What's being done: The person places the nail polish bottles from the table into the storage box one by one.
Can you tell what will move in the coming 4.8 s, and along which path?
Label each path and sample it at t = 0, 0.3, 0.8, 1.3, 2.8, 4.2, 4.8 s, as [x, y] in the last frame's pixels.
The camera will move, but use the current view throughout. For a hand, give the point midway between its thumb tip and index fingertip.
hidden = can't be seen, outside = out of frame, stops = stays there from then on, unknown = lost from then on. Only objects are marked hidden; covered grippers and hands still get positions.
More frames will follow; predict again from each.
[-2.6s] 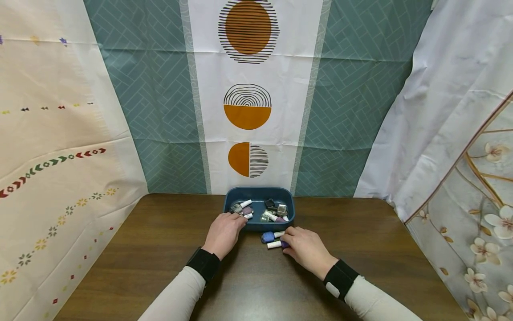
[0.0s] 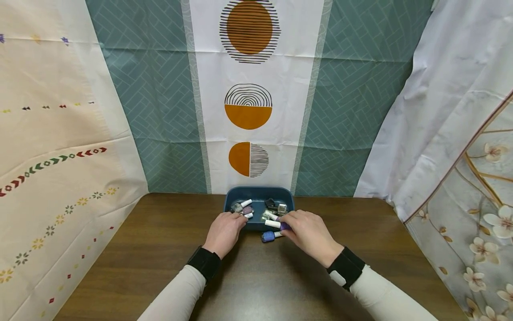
purple nail polish bottle with white cap: [278, 225] [276, 216] [275, 208] [275, 207] [274, 209] [275, 212] [278, 212]
right hand: [278, 229] [277, 222] [276, 212] stops

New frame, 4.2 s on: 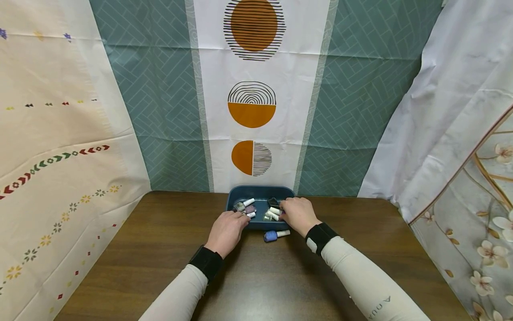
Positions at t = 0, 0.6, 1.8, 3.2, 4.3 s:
right hand: [279, 216] [277, 213] [275, 219] [273, 240] [273, 242]

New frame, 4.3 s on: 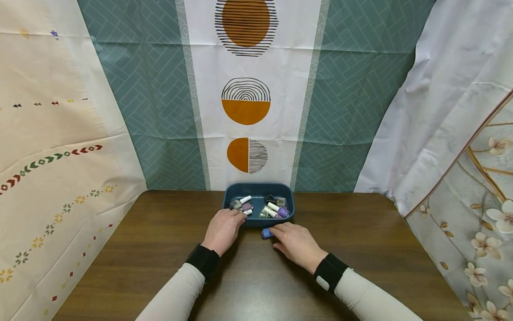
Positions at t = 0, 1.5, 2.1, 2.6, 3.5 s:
blue nail polish bottle: [269, 233] [271, 240] [270, 228] [269, 212] [270, 210]
right hand: [269, 239] [274, 239] [273, 228] [273, 214] [273, 211]

